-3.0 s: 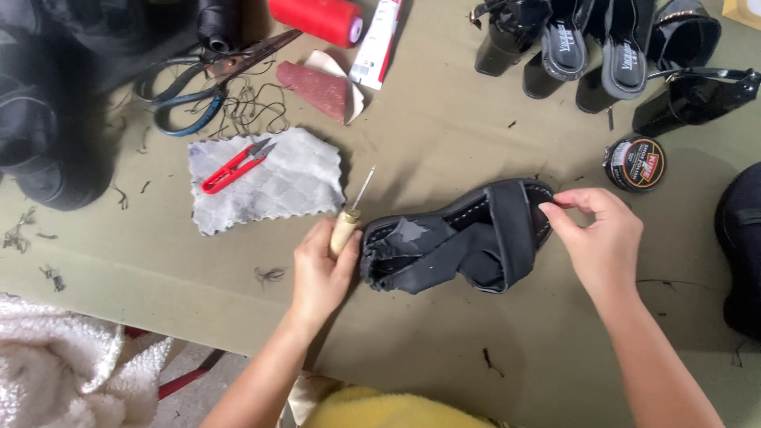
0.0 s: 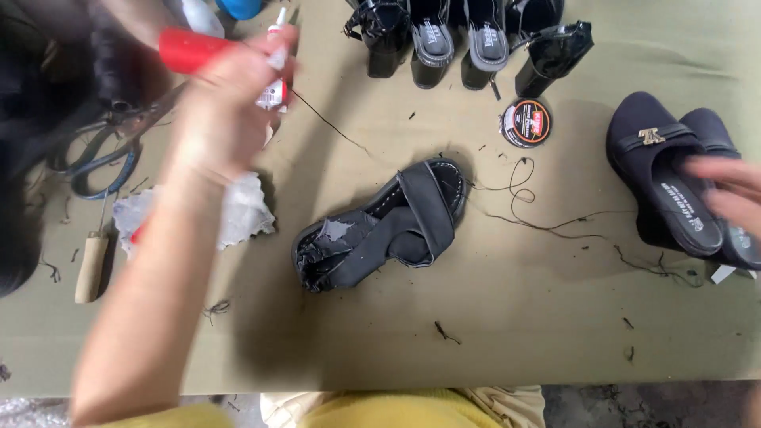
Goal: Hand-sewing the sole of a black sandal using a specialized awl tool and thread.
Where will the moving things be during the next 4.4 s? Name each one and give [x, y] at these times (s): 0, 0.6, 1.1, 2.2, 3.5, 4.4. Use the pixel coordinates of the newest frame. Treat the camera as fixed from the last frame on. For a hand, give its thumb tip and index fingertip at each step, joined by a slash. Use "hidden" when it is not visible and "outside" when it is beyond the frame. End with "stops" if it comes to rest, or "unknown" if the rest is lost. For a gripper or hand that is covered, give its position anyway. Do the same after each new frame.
red thread snips: [139, 232] [139, 232] [173, 210] [278, 213] [421, 227] [353, 267]
long black thread: [518, 202] [495, 189] [538, 226] [571, 212] [510, 189] [506, 192]
left hand: [271, 63]/[280, 43] [336, 173]/[347, 158] [183, 228]/[159, 204] [274, 223]/[303, 211] [411, 240]/[434, 260] [361, 242]/[368, 229]
right hand: [712, 198]/[692, 169] [355, 182]/[346, 189] [443, 158]/[441, 165] [461, 148]/[471, 155] [446, 232]/[448, 243] [393, 277]/[396, 285]

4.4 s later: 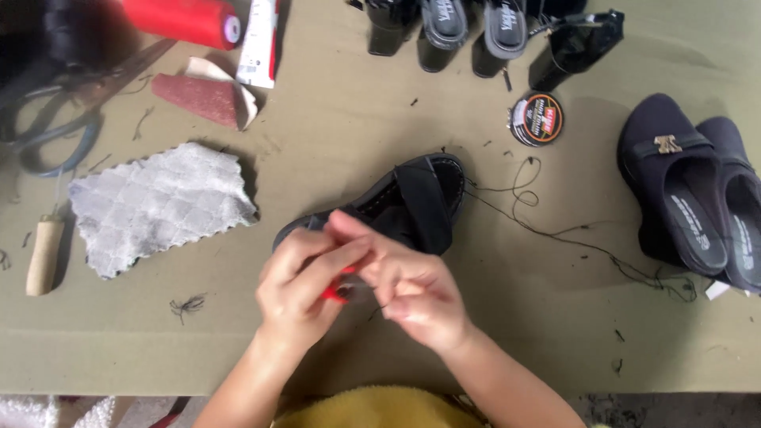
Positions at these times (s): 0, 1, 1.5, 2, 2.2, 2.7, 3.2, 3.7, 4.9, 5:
red thread snips: [340, 285] hidden hidden [65, 212] stops
worn black sandal: [383, 214] [383, 214] [383, 214] [391, 230] [393, 225] stops
long black thread: [523, 214] hidden hidden [539, 199] [574, 214] [546, 171] [543, 171] stops

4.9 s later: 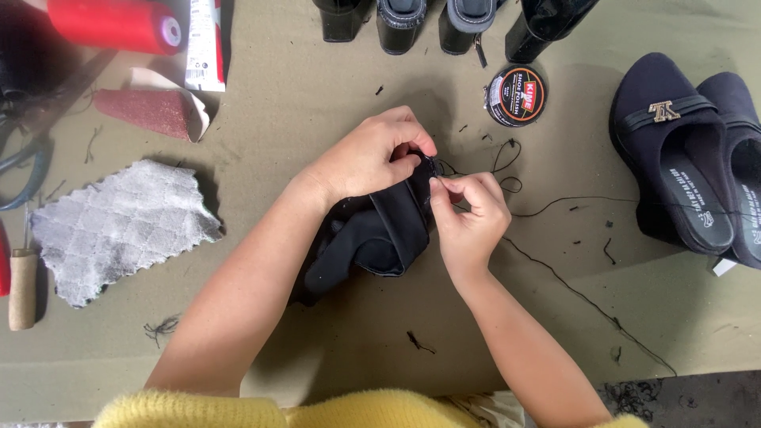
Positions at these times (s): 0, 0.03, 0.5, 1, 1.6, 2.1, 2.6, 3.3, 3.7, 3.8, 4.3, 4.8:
long black thread: [508, 170] [508, 170] [509, 170] [507, 170] [509, 169] [477, 173] [464, 169] [465, 168] [469, 165] [471, 164] [482, 183] [478, 181]
left hand: [415, 161]/[430, 154] [416, 162]/[430, 154] [421, 169]/[426, 163] [418, 168]/[423, 164] [421, 166]/[433, 160] [428, 165]/[431, 164] [429, 162]/[435, 160] [428, 158]/[443, 148] [446, 164]/[446, 163] [445, 157]/[444, 159] [440, 150]/[448, 134] [433, 170]/[450, 158]
right hand: [438, 178]/[441, 189] [438, 178]/[441, 189] [441, 180]/[442, 192] [438, 177]/[440, 188] [436, 174]/[441, 177] [455, 181]/[457, 160] [469, 170]/[488, 183] [486, 166]/[498, 181] [484, 167]/[498, 179] [485, 168]/[499, 180] [505, 161]/[519, 175] [498, 155]/[500, 177]

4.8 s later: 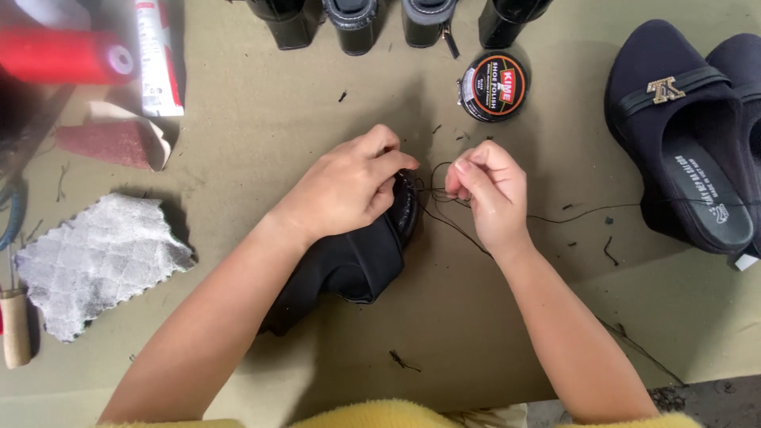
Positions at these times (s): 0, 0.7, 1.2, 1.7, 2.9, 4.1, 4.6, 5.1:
worn black sandal: [339, 252] [342, 256] [339, 253] [342, 255] [333, 257] [315, 271] stops
long black thread: [442, 190] [446, 193] [438, 189] [468, 187] [529, 170] [531, 178] [535, 180] [540, 182]
left hand: [390, 183]/[408, 168] [389, 189]/[409, 176] [408, 194]/[402, 201] [412, 194]/[405, 201] [363, 185]/[399, 169] outside unknown
right hand: [461, 161]/[467, 183] [473, 153]/[474, 181] [484, 146]/[489, 168] [533, 137]/[539, 161] [397, 296]/[388, 298] outside [666, 379]/[642, 376] [429, 183]/[416, 172]

